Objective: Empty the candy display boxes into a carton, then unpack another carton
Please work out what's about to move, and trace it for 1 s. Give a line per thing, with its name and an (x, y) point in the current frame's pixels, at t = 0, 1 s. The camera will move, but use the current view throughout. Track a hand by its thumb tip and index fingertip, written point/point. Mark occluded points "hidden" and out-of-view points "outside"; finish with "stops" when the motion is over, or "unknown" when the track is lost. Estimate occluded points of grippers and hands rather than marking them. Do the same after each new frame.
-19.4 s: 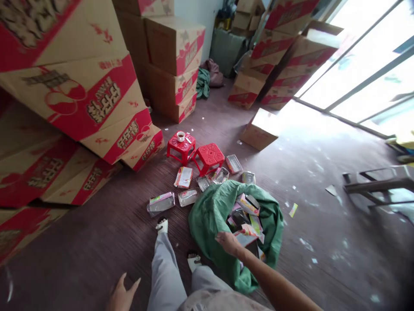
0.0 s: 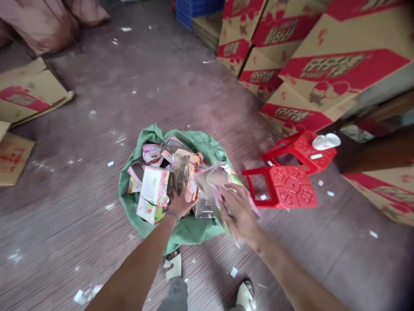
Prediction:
pink and green clear-window candy box: (223, 194) (189, 172)
left hand: (196, 202)/(186, 185) (178, 184)/(164, 178)
right hand: (221, 201)/(214, 186) (183, 184)/(187, 177)

